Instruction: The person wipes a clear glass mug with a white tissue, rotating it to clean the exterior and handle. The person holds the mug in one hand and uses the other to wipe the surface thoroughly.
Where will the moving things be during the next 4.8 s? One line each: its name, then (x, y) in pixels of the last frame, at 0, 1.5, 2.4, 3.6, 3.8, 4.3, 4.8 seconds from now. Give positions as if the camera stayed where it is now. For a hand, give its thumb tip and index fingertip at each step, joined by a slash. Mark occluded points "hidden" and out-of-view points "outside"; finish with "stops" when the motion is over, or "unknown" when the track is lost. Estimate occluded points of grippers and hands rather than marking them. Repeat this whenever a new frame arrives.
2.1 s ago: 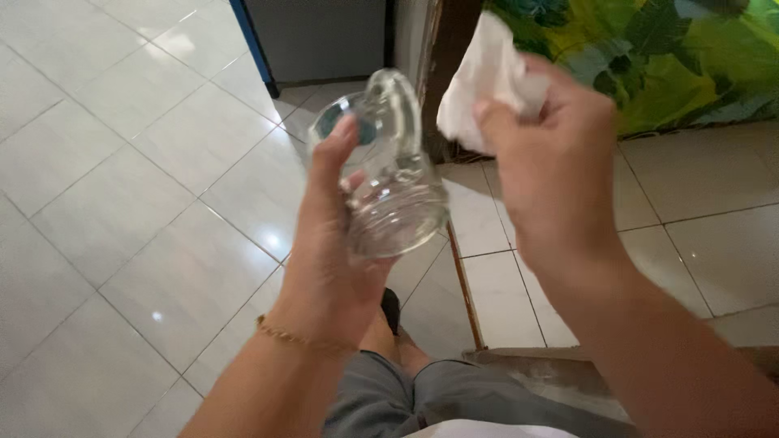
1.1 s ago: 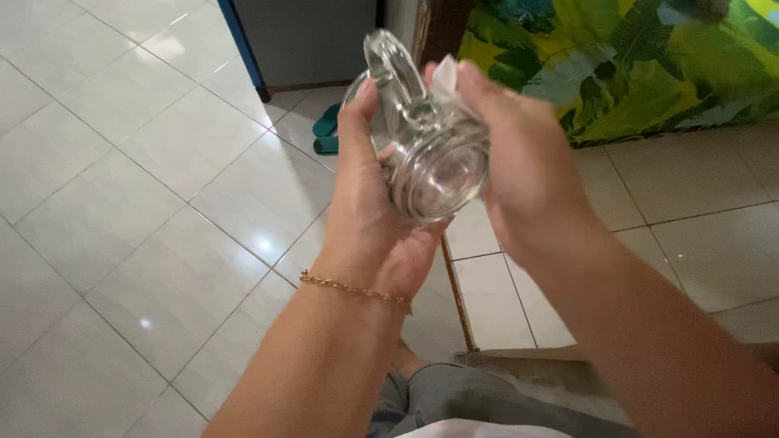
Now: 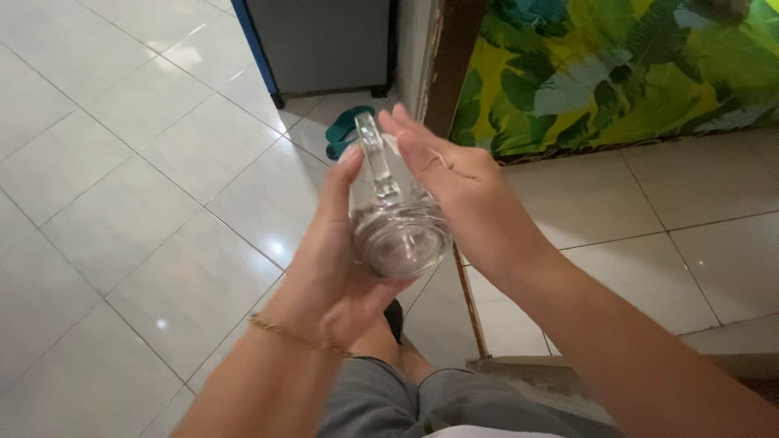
clear glass mug: (396, 204) (470, 155) (390, 169) (325, 84) (366, 96) (411, 148) (407, 164)
white tissue: (399, 156) (510, 69) (390, 96) (416, 187) (431, 196) (468, 128) (481, 158)
left hand: (348, 154)/(396, 173) (439, 123)/(487, 148) (370, 142)/(408, 125) (402, 102)/(291, 76) (449, 130)/(320, 87) (406, 123)/(437, 123) (401, 140)/(369, 161)
right hand: (407, 132)/(380, 116) (529, 25)/(518, 92) (402, 90)/(390, 68) (451, 141)/(401, 146) (449, 152)/(412, 165) (500, 94)/(468, 107) (516, 125)/(483, 121)

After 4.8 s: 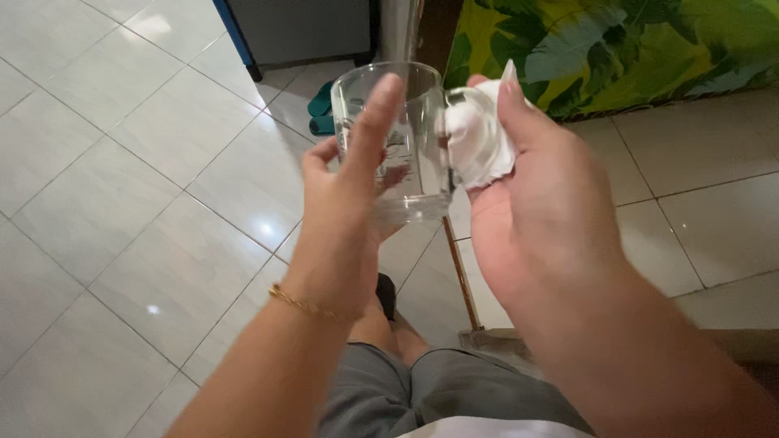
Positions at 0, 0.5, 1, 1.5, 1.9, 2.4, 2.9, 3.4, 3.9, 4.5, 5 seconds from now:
clear glass mug: (396, 140) (369, 141) (386, 147) (382, 176) (382, 191) (400, 196) (346, 182) (362, 165) (391, 159) (376, 176) (328, 175)
white tissue: (480, 131) (484, 120) (450, 121) (444, 117) (458, 120) (472, 79) (472, 117) (455, 132) (485, 90) (404, 110) (360, 125)
left hand: (386, 112)/(353, 137) (361, 104)/(393, 112) (348, 83)/(397, 98) (335, 123)/(396, 143) (331, 138)/(405, 153) (375, 149)/(401, 187) (317, 139)/(342, 178) (377, 127)/(352, 146) (357, 123)/(401, 137) (348, 132)/(391, 164) (289, 130)/(336, 145)
right hand: (522, 91)/(482, 88) (521, 75)/(481, 79) (477, 82)/(440, 79) (405, 126)/(389, 115) (441, 119)/(430, 111) (449, 82)/(412, 90) (476, 80)/(454, 76) (466, 67)/(443, 76) (483, 15)/(463, 18) (397, 123)/(370, 96) (380, 134)/(335, 119)

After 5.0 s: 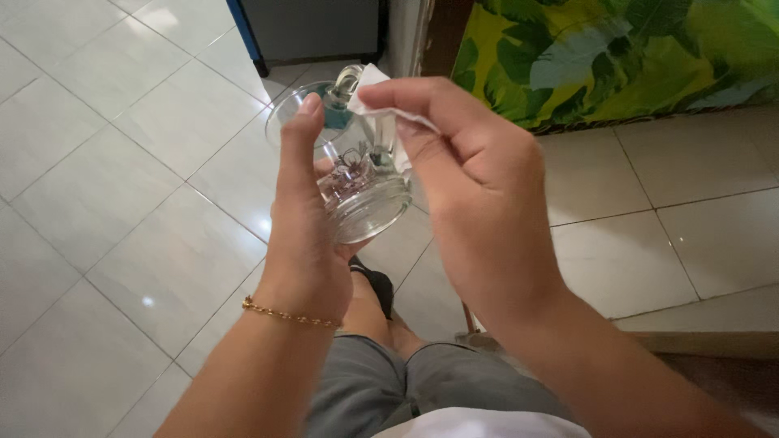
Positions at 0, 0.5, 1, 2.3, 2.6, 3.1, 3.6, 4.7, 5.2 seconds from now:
clear glass mug: (343, 161) (361, 176) (385, 171) (395, 200) (393, 199) (397, 190) (365, 177) (384, 175) (394, 187)
white tissue: (383, 107) (391, 116) (471, 112) (426, 116) (444, 94) (447, 118) (432, 133) (462, 118) (446, 143)
left hand: (310, 112)/(350, 134) (325, 127)/(362, 143) (346, 119)/(400, 149) (369, 139)/(386, 173) (370, 147)/(394, 188) (374, 131)/(404, 179) (350, 120)/(374, 148) (378, 128)/(361, 167) (405, 147)/(382, 189)
right hand: (403, 117)/(360, 100) (392, 134)/(421, 129) (493, 90)/(511, 74) (413, 125)/(400, 112) (443, 97)/(426, 113) (468, 105)/(439, 119) (470, 105)/(440, 104) (502, 106)/(478, 97) (441, 134)/(422, 106)

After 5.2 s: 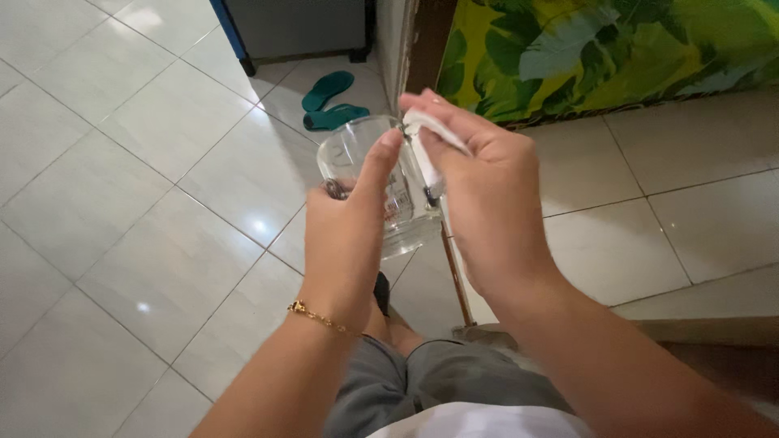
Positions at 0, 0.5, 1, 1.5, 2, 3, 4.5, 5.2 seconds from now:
clear glass mug: (380, 185) (389, 180) (359, 196) (369, 168) (396, 168) (447, 196) (410, 185) (381, 176)
white tissue: (428, 140) (420, 101) (398, 132) (409, 115) (436, 103) (508, 92) (434, 127) (446, 145)
left hand: (388, 145)/(369, 187) (358, 118)/(415, 145) (317, 148)/(369, 170) (329, 114)/(386, 156) (345, 114)/(423, 156) (401, 120)/(457, 162) (380, 120)/(406, 140) (327, 125)/(380, 139)
right hand: (422, 130)/(403, 103) (436, 82)/(396, 75) (414, 130)/(388, 122) (425, 131)/(401, 127) (426, 99)/(392, 93) (471, 71)/(463, 129) (412, 121)/(404, 123) (454, 117)/(430, 129)

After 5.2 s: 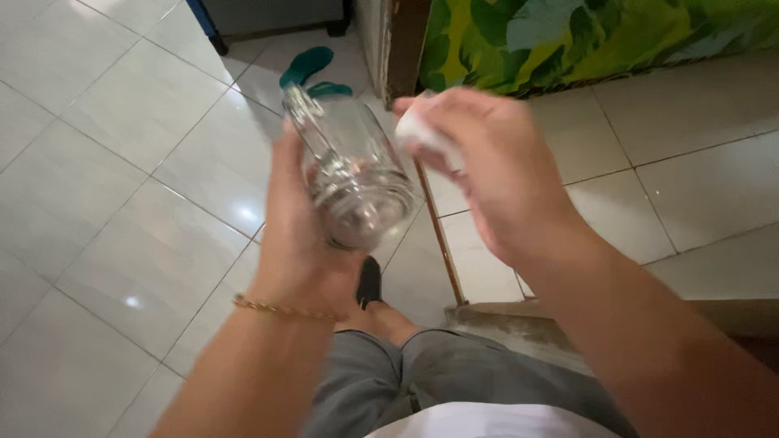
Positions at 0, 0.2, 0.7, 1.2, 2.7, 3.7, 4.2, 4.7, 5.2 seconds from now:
clear glass mug: (353, 168) (354, 158) (280, 184) (370, 164) (288, 147) (226, 85) (49, 8) outside outside
white tissue: (424, 131) (365, 97) (292, 130) (379, 98) outside outside outside outside (286, 33)
left hand: (285, 113)/(351, 125) (297, 77)/(358, 116) (195, 118)/(282, 146) (304, 92)/(354, 128) (222, 142)/(305, 81) (215, 20)/(261, 106) outside outside outside
right hand: (431, 98)/(405, 113) (380, 90)/(366, 69) (283, 140)/(316, 108) (383, 84)/(356, 28) outside/(357, 57) outside outside outside (286, 1)/(255, 7)

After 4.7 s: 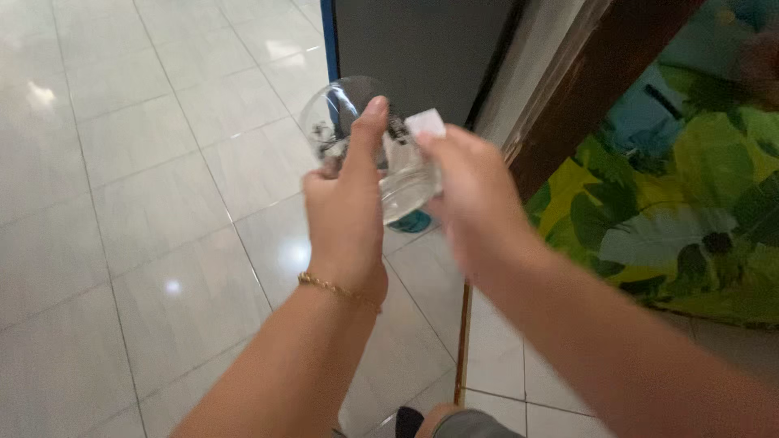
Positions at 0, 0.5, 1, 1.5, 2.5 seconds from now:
clear glass mug: (370, 151) (411, 134) (433, 142) (427, 115) (382, 157)
white tissue: (425, 125) (447, 229) (497, 205) (499, 118) (459, 149)
left hand: (376, 119)/(357, 159) (465, 155)/(383, 115) (455, 120)/(415, 144) (396, 61)/(428, 79) (328, 118)/(373, 133)
right hand: (428, 142)/(407, 151) (453, 207)/(424, 203) (511, 201)/(490, 197) (492, 155)/(486, 118) (418, 172)/(449, 180)

